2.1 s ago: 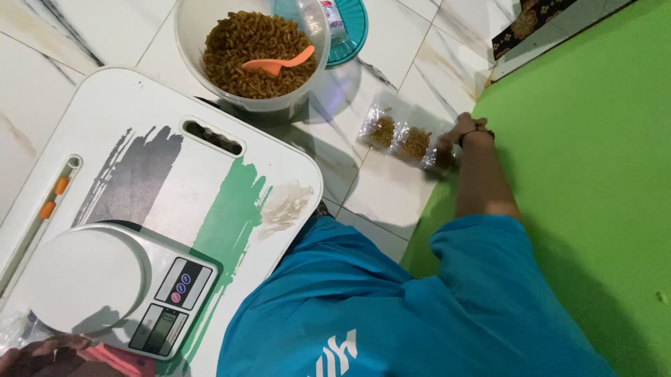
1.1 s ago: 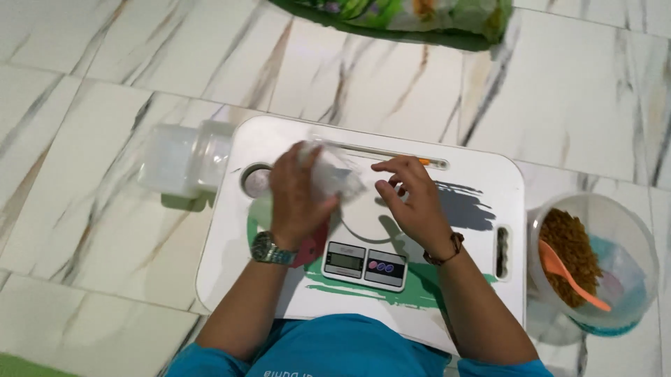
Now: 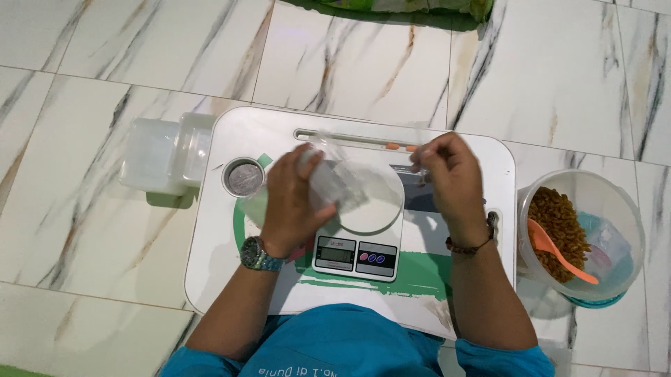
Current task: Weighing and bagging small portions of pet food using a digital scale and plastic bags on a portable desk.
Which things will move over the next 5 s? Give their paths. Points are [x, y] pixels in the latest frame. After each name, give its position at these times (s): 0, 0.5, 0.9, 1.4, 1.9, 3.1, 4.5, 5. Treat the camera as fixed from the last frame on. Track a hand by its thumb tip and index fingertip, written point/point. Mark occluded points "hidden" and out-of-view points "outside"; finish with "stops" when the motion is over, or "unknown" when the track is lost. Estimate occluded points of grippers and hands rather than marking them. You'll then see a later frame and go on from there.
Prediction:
stack of clear plastic bags: [323, 183] [279, 191] [278, 197] stops
clear plastic portion bag: [404, 155] [392, 162] [344, 180] [345, 179] [346, 179] [348, 195] [359, 197] [348, 198]
left hand: [338, 199]/[324, 150] [327, 179]/[314, 154] [364, 223]/[353, 213] [361, 219]/[358, 214] [360, 222]/[358, 215] [357, 218]/[351, 225] [351, 212]/[350, 224] [349, 207]/[350, 225]
right hand: [426, 153]/[426, 156] [411, 183]/[418, 181] [356, 222]/[357, 215] [363, 220]/[362, 206] [362, 222]/[363, 207] [358, 219]/[358, 222] [365, 216]/[369, 232] [367, 212]/[367, 226]

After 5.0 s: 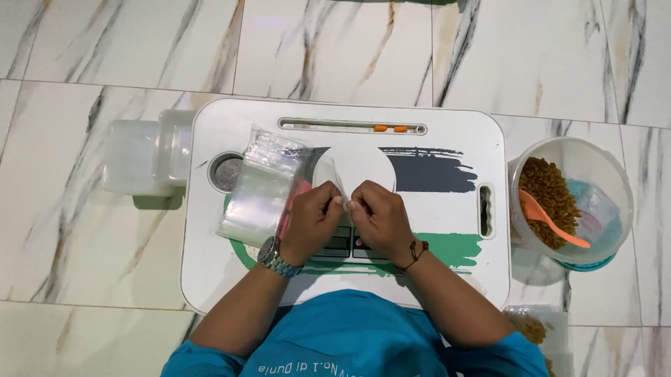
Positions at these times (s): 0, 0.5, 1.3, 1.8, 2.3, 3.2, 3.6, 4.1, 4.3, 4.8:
clear plastic portion bag: [334, 182] [347, 190] [334, 181] [334, 181] [337, 179] [352, 200] [359, 199] [368, 196] [361, 206] [322, 189]
left hand: [336, 192]/[339, 210] [328, 192]/[324, 210] [342, 195]/[340, 211] [339, 194]/[339, 211] [343, 193]/[340, 204] [361, 225]/[363, 173] [356, 206]/[357, 172] [370, 218]/[364, 164] [375, 228]/[374, 178] [336, 221]/[321, 160]
right hand: [354, 195]/[355, 209] [363, 186]/[371, 178] [346, 196]/[351, 211] [347, 193]/[353, 208] [350, 187]/[358, 205] [352, 213]/[356, 209] [370, 214]/[369, 182] [386, 213]/[385, 180] [373, 217]/[371, 190] [513, 162]/[515, 152]

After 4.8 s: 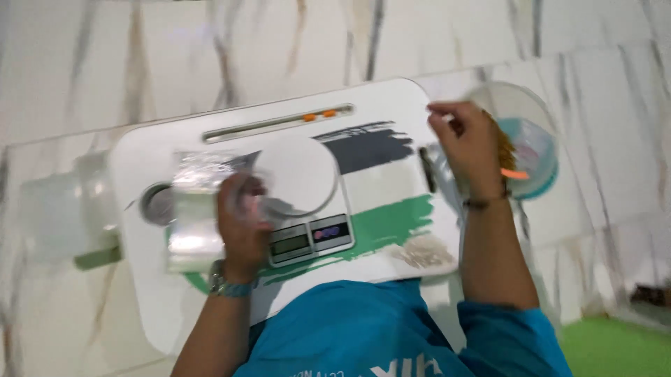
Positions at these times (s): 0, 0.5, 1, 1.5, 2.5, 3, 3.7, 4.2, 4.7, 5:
clear plastic portion bag: [252, 201] [238, 206] [239, 206] [237, 206] [229, 215] [244, 225] [238, 228] [243, 230] [247, 226] [232, 224]
orange plastic scoop: [510, 173] [469, 151] [471, 143] [474, 137] [478, 125] [349, 125] [188, 177] [220, 163] [299, 128] [411, 100]
left hand: [273, 230]/[243, 172] [222, 220]/[231, 167] [215, 221]/[228, 163] [212, 221]/[225, 162] [190, 210]/[216, 154] [206, 206]/[235, 150] [199, 208]/[243, 161] [195, 204]/[245, 160] [201, 207]/[243, 157] [187, 209]/[229, 155]
right hand: [430, 121]/[430, 111] [482, 164]/[485, 164] [486, 154]/[482, 158] [492, 151]/[486, 153] [508, 135]/[505, 135] [410, 117]/[390, 113] [280, 143]/[258, 135] [303, 131]/[285, 135] [364, 119]/[345, 115] [458, 114]/[440, 109]

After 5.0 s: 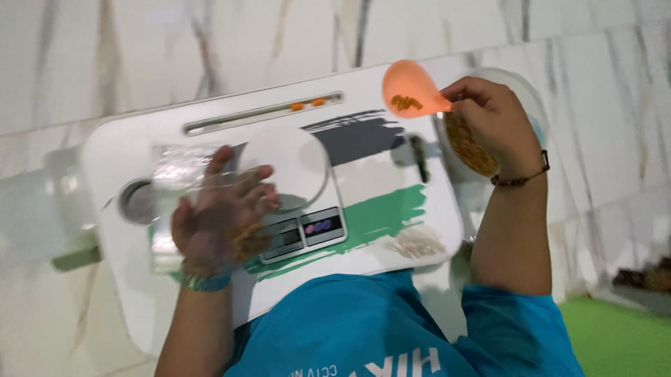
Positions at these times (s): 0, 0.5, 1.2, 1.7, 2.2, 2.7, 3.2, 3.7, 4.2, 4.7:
clear plastic portion bag: [233, 218] [240, 215] [241, 194] [262, 152] [263, 159] [269, 165] [275, 164] [292, 147] [286, 154] [286, 154]
orange plastic scoop: [418, 93] [470, 146] [481, 153] stops
left hand: [186, 203]/[229, 146] [199, 201]/[240, 149] [178, 177]/[200, 134] [268, 181]/[263, 172] [263, 178]/[264, 173] [275, 187]/[269, 171] [286, 197]/[273, 181] [225, 169]/[229, 161] [211, 169]/[225, 164] [204, 166]/[214, 159]
right hand: [464, 108]/[445, 102] [497, 149]/[496, 153] [275, 213]/[259, 180] [275, 181]/[269, 163] [275, 185]/[276, 178] [284, 177]/[278, 159] [288, 171]/[285, 150] [303, 147]/[306, 124] [308, 132]/[318, 110] [324, 114]/[317, 109]

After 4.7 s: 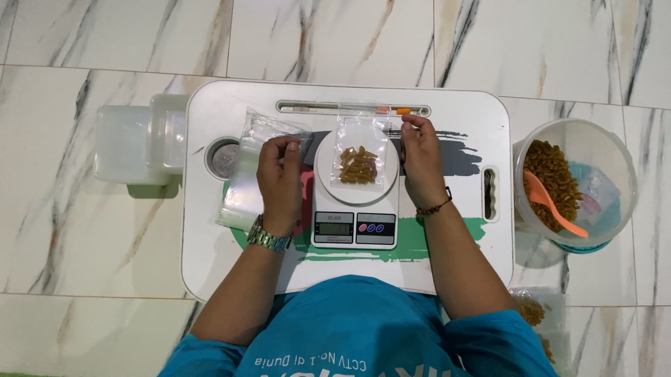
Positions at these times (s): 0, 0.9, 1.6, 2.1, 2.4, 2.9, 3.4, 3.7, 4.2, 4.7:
clear plastic portion bag: [360, 152] [375, 151] [355, 186] [356, 180] [365, 179] [518, 190] outside [560, 276] [530, 260] [520, 272]
left hand: [291, 144]/[299, 140] [311, 149]/[310, 141] [356, 196]/[353, 175] [336, 177]/[338, 160] [355, 192]/[355, 169] [327, 178]/[336, 149] [309, 161]/[306, 132] [310, 162]/[305, 126] [317, 162]/[310, 129] [315, 147]/[311, 128]
right hand: [409, 124]/[402, 118] [390, 139]/[395, 132] [389, 166]/[387, 153] [399, 173]/[391, 155] [390, 183]/[393, 150] [509, 202]/[514, 188] outside [563, 278]/[557, 269] [514, 263]/[538, 254] [560, 246]/[572, 243]

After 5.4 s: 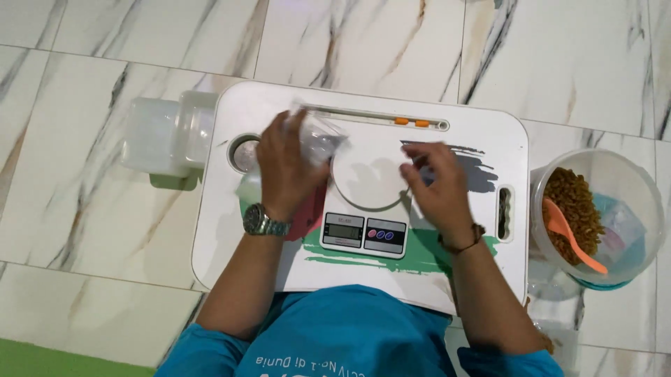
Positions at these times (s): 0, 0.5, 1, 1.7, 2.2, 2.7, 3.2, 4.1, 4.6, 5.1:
stack of clear plastic bags: [294, 157] [324, 180] [329, 180] [327, 176] [289, 156] [269, 173] [261, 180] stops
clear plastic portion bag: hidden hidden hidden hidden [400, 132] [387, 136] [337, 154] [333, 159] [329, 158] [328, 158]
left hand: [329, 161]/[307, 107] [357, 198]/[369, 175] [357, 199]/[372, 171] [352, 194]/[369, 161] [328, 167]/[319, 112] [306, 168]/[287, 123] [353, 185]/[348, 177] [351, 184]/[355, 193] [352, 187]/[345, 196] [353, 191]/[342, 196]
right hand: [408, 163]/[407, 148] [376, 183]/[367, 174] [366, 185]/[371, 186] [375, 168]/[368, 168] [445, 141]/[433, 133] [429, 145]/[425, 134] [359, 182]/[362, 160] [358, 194]/[357, 173] [354, 195]/[349, 177] [355, 196]/[348, 179]

